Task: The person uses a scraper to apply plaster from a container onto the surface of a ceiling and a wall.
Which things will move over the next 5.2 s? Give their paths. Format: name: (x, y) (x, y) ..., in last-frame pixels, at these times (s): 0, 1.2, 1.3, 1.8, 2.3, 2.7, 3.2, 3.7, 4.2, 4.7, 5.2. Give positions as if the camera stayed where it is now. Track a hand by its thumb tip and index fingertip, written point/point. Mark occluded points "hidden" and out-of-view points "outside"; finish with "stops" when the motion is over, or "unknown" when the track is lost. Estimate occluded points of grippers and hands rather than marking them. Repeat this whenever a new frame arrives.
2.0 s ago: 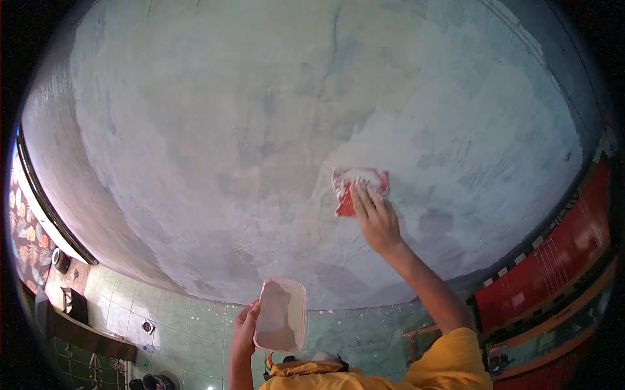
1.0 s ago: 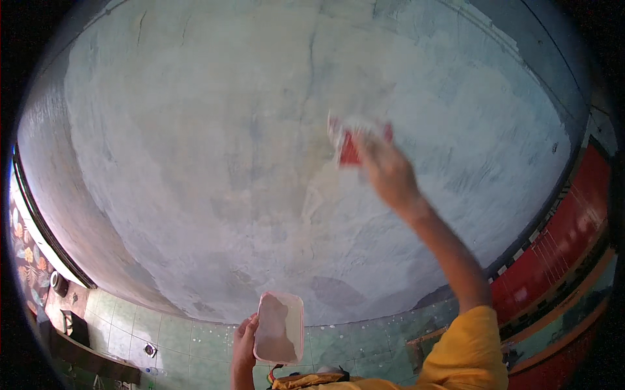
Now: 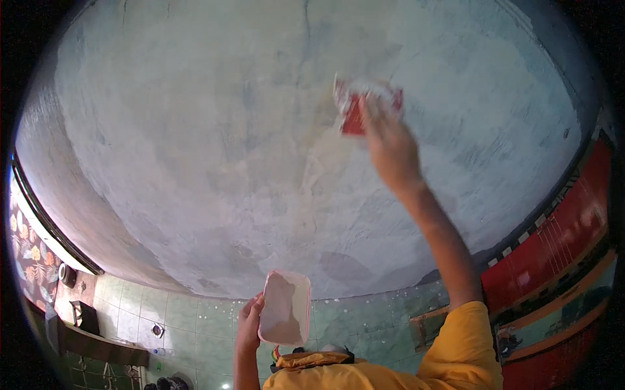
red plaster scraper: (367, 104) (334, 167) (330, 178) (348, 189) (328, 270) (347, 293) (381, 305) (402, 264) outside outside (388, 4)
pink plastic plaster container: (285, 308) (281, 310) (278, 309) (281, 312) (294, 292) (313, 306) (349, 319) (358, 321) (335, 311) (323, 311) (317, 308)
left hand: (259, 297)/(265, 292) (253, 302)/(259, 296) (252, 301)/(259, 296) (255, 302)/(263, 296) (264, 290)/(264, 278) (292, 312)/(279, 294) (331, 329)/(312, 312) (332, 331)/(325, 316) (304, 321)/(303, 304) (293, 322)/(286, 306) (291, 319)/(288, 301)
right hand: (373, 127)/(367, 99) (340, 179)/(333, 161) (343, 183)/(334, 166) (357, 197)/(348, 181) (339, 267)/(334, 264) (351, 296)/(355, 280) (389, 298)/(387, 291) (412, 260)/(406, 254) outside outside (393, 5)/outside

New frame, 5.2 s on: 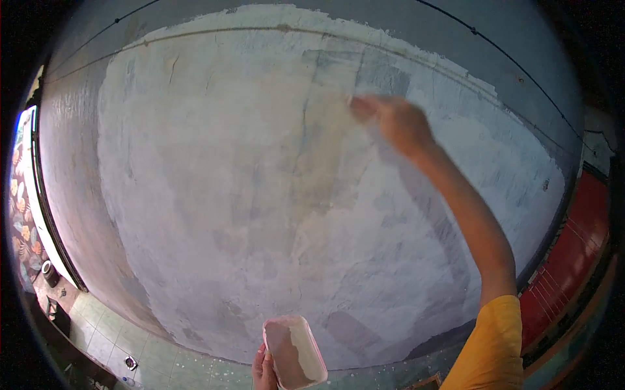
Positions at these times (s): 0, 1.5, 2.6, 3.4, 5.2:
red plaster scraper: (362, 106) (343, 150) (379, 134) (381, 97) (336, 351)
pink plastic plaster container: (294, 353) (287, 358) (287, 352) (280, 357) (300, 359)
left hand: (268, 357)/(269, 344) (256, 357)/(259, 348) (259, 355)/(261, 345) (253, 360)/(249, 351) (270, 358)/(271, 348)
right hand: (364, 107)/(369, 99) (347, 155)/(343, 143) (388, 145)/(380, 126) (395, 105)/(389, 91) (340, 361)/(342, 346)

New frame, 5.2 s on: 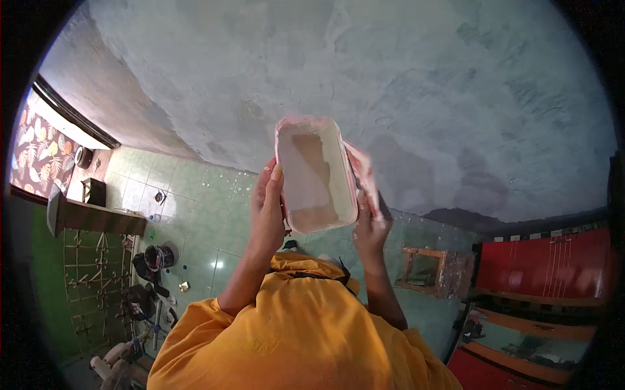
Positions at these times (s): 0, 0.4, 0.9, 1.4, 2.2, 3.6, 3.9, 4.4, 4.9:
red plaster scraper: (361, 175) (390, 209) (440, 225) (411, 252) (444, 203) hidden hidden hidden hidden
pink plastic plaster container: (314, 175) (358, 217) (376, 249) (372, 250) (325, 232) (323, 183) stops
left hand: (275, 168)/(282, 155) (322, 209)/(322, 192) (375, 236)/(344, 206) (389, 232)/(360, 201) (292, 225)/(299, 213) (283, 169)/(300, 168) (289, 168)/(303, 168) (288, 169)/(301, 165) (286, 165)/(299, 163)
right hand: (362, 191)/(371, 171) (386, 208)/(388, 196) (449, 221)/(453, 201) (418, 245)/(415, 228) (462, 198)/(458, 181) unknown

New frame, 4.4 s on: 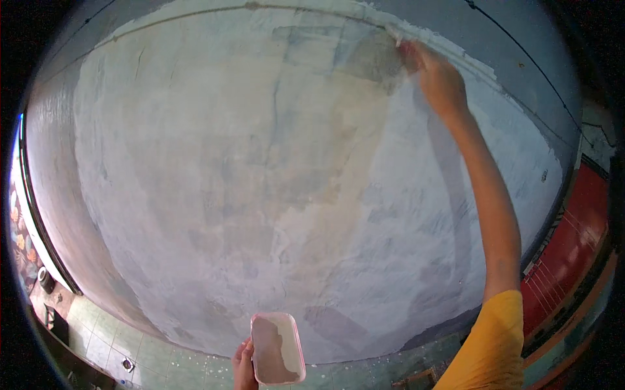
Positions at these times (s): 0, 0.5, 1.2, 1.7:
red plaster scraper: (403, 45) (399, 74) (371, 28) (351, 20)
right hand: (416, 57)/(408, 41) (417, 81)/(408, 62) (391, 39)/(379, 24) (366, 37)/(363, 28)

